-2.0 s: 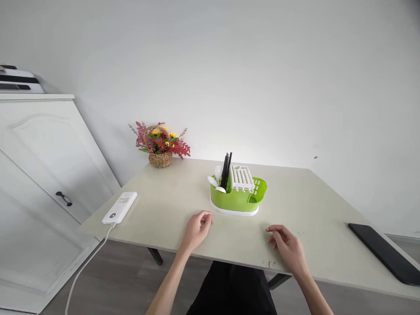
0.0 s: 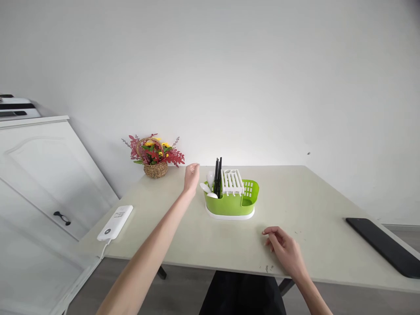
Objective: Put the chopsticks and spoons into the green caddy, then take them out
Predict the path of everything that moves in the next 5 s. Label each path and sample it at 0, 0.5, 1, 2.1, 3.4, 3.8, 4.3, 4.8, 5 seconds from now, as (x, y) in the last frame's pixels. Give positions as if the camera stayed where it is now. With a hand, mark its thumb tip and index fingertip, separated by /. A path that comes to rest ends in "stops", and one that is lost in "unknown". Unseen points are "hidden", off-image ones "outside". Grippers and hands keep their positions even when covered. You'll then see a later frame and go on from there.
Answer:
bunch of black chopsticks: (218, 178) (218, 178) (219, 180) (219, 179) (218, 177) (214, 171) (189, 162) (164, 190) (160, 197)
left hand: (198, 165)/(197, 165) (226, 160)/(212, 155) (229, 162)/(220, 158) (226, 168)/(227, 170) (221, 156)/(225, 164) (210, 148)/(218, 151) (177, 139)/(183, 135) (163, 166)/(167, 163) (164, 173)/(168, 171)

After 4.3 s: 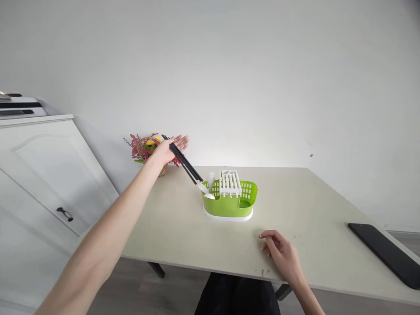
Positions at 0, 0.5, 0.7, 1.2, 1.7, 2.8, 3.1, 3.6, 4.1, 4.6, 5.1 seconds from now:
bunch of black chopsticks: (184, 162) (159, 190) (155, 196) (152, 208) (151, 216) (153, 214) stops
left hand: (176, 138)/(182, 135) (162, 165)/(166, 162) (163, 172)/(167, 171) (169, 183)/(169, 184) (176, 193)/(173, 196) unknown

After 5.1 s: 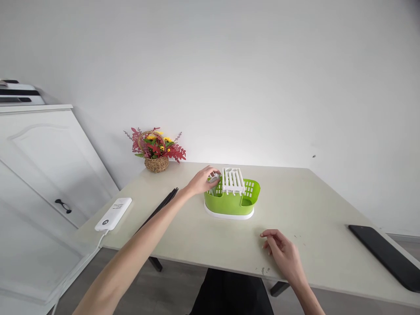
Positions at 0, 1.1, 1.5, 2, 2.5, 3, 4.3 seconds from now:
left hand: (219, 180)/(221, 175) (218, 183)/(221, 176) (218, 184)/(222, 175) (218, 183)/(220, 176) (217, 184)/(222, 178) (217, 184)/(219, 184) (211, 170)/(211, 171)

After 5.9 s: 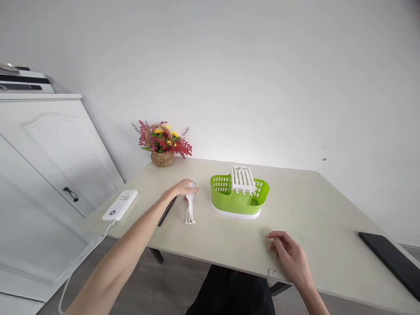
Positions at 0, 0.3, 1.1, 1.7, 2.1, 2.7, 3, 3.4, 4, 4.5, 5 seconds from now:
bunch of white spoons: (190, 205) (190, 207) (197, 210) (197, 209) stops
green and white utensil caddy: (239, 195) (239, 195) (239, 195) (239, 195) (239, 195) (238, 193) (224, 180) (195, 168) stops
left hand: (197, 192)/(194, 194) (199, 194)/(194, 195) (203, 189)/(199, 196) (204, 185)/(203, 189) (211, 164)/(213, 154) (255, 187)/(251, 173) (236, 173)/(234, 161) (197, 160)/(199, 150) (227, 232)/(234, 223) (232, 238)/(228, 246) (232, 237)/(225, 246)

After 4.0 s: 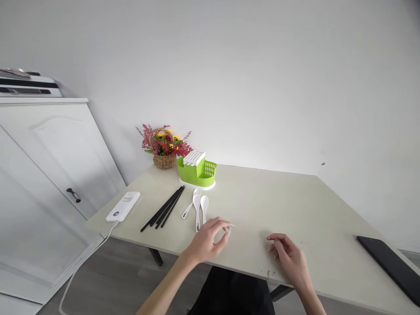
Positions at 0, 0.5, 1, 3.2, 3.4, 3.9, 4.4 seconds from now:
left hand: (228, 233)/(236, 224) (233, 239)/(229, 247) (233, 238)/(227, 247) unknown

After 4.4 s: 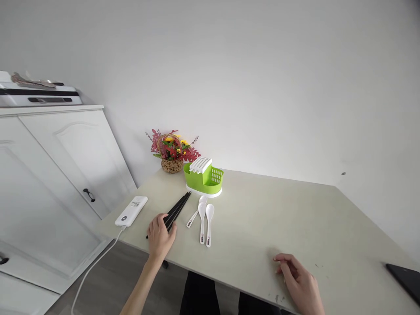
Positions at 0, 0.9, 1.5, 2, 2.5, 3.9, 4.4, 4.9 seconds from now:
left hand: (172, 223)/(168, 217) (173, 223)/(170, 218) (172, 224)/(170, 219) (172, 224)/(170, 220) (172, 224)/(171, 220) (173, 223)/(175, 217) (174, 219)/(174, 211) (163, 222)/(168, 212)

